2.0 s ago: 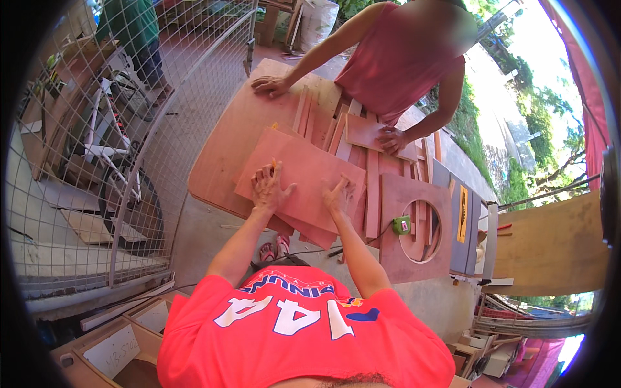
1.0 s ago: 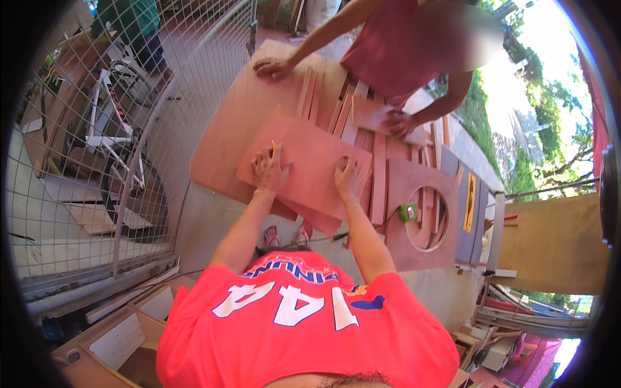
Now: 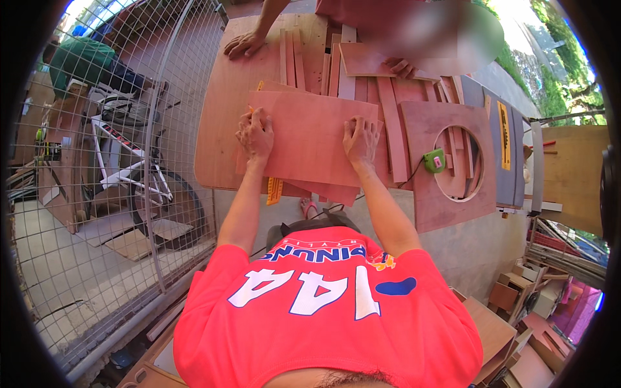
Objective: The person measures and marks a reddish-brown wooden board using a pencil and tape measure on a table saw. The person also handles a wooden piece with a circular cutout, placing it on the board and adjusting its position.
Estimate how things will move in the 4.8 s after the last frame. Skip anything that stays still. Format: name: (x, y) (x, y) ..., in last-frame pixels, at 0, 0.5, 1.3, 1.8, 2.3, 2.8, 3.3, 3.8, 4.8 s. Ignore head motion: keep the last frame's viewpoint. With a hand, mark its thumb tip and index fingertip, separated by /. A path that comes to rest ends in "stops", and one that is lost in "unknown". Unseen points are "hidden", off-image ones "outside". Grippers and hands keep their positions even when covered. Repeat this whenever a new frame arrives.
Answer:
orange pencil: (252, 110) (217, 118) (243, 152) (301, 150) (296, 146) (348, 163) (328, 135) stops
left hand: (268, 119)/(260, 109) (231, 119)/(224, 116) (256, 151)/(238, 140) (317, 163)/(304, 142) (313, 151)/(297, 138) (361, 175)/(348, 156) (342, 143)/(327, 127) stops
right hand: (348, 124)/(354, 120) (351, 121)/(359, 119) (364, 164)/(376, 157) (366, 167)/(374, 156) (359, 192)/(361, 179) (447, 174)/(452, 168) (434, 187)/(437, 179) (432, 183)/(438, 176) (421, 163)/(443, 154)

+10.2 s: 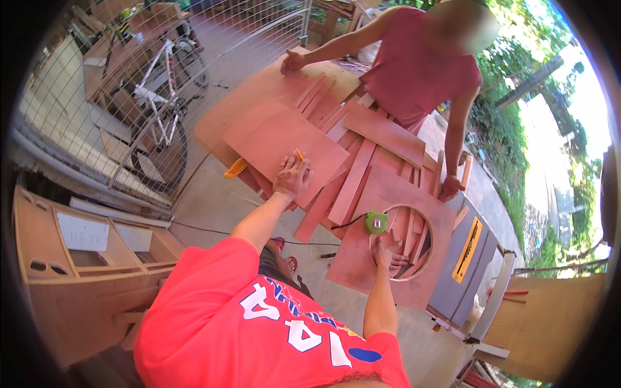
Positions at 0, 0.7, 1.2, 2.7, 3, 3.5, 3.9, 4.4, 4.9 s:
orange pencil: (300, 156) (305, 189) (256, 157) hidden (254, 114) (287, 148) stops
left hand: (311, 172)/(308, 160) (310, 206)/(309, 188) (267, 174)/(265, 158) (271, 146)/(276, 137) (260, 131)/(264, 122) (283, 163)/(288, 159) (281, 164)/(287, 157) (280, 193)/(278, 173) (207, 144)/(213, 139)
right hand: (378, 236)/(402, 240) (385, 232)/(405, 234) (377, 253)/(394, 252) (305, 287)/(320, 289) (296, 288)/(300, 290) (280, 292)/(279, 292) (282, 296)/(281, 296) (312, 305)/(307, 301) (327, 302)/(328, 301)

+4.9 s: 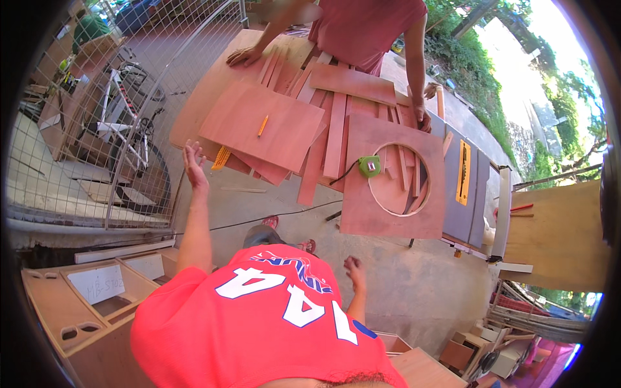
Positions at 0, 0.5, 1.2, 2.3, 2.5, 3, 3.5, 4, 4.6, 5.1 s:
orange pencil: (263, 125) (263, 125) (263, 125) (263, 125) (263, 125) (263, 125) (281, 142) stops
left hand: (186, 146)/(189, 140) (261, 101)/(260, 92) (239, 145)/(238, 131) (295, 137)/(300, 122) (321, 197)/(334, 187) (263, 134)/(262, 120) (273, 149)/(270, 145) (274, 150)/(268, 147) (272, 146)/(266, 145) (278, 150)/(271, 150)
right hand: (347, 258)/(348, 257) (317, 294)/(318, 294) (330, 261)/(332, 261) (332, 266)/(336, 265) (327, 298)/(324, 299) (308, 288)/(306, 289) (331, 275)/(329, 276) (350, 285)/(348, 285) (356, 275)/(353, 276) (361, 265)/(360, 266)

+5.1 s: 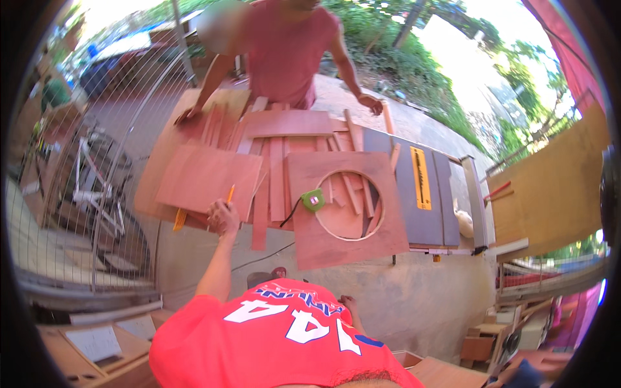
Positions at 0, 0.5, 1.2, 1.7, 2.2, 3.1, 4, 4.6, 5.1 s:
orange pencil: (231, 194) (234, 195) (234, 195) (234, 195) (233, 195) (225, 181) (226, 189) stops
left hand: (229, 203)/(223, 204) (235, 204)/(228, 203) (234, 204)/(228, 205) (234, 204)/(227, 205) (233, 204)/(227, 205) (223, 193)/(218, 194) (224, 198)/(212, 193) (343, 246)/(336, 229) (331, 219)/(315, 206)
right hand: (341, 295)/(340, 296) (333, 287)/(333, 287) (333, 304)/(333, 306) (332, 298)/(333, 299) (329, 301)/(329, 302) (329, 308)/(329, 308) (340, 316)/(339, 316) (380, 317)/(378, 317) (450, 284)/(443, 283)

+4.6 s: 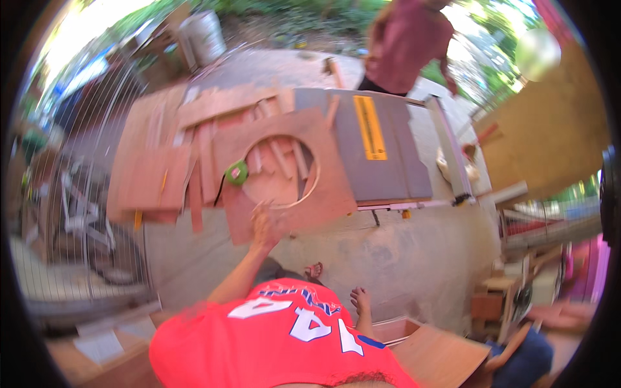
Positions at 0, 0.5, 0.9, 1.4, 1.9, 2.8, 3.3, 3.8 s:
green tape measure: (236, 173) (236, 173) (236, 173) (236, 173) (236, 173) (267, 195) (351, 220) (358, 226)
left hand: (281, 215)/(269, 198) (255, 189)/(242, 179) (199, 175)/(192, 170) (228, 172)/(249, 165) (247, 188)/(252, 185) (280, 195)/(261, 196) (360, 215)/(358, 215) (375, 224)/(363, 218)
right hand: (356, 286)/(356, 286) (425, 243)/(420, 242) (467, 238)/(461, 231) (411, 195)/(386, 184) (387, 214)/(381, 215) (384, 210)/(379, 212) (361, 213)/(356, 216) (366, 220)/(361, 223)

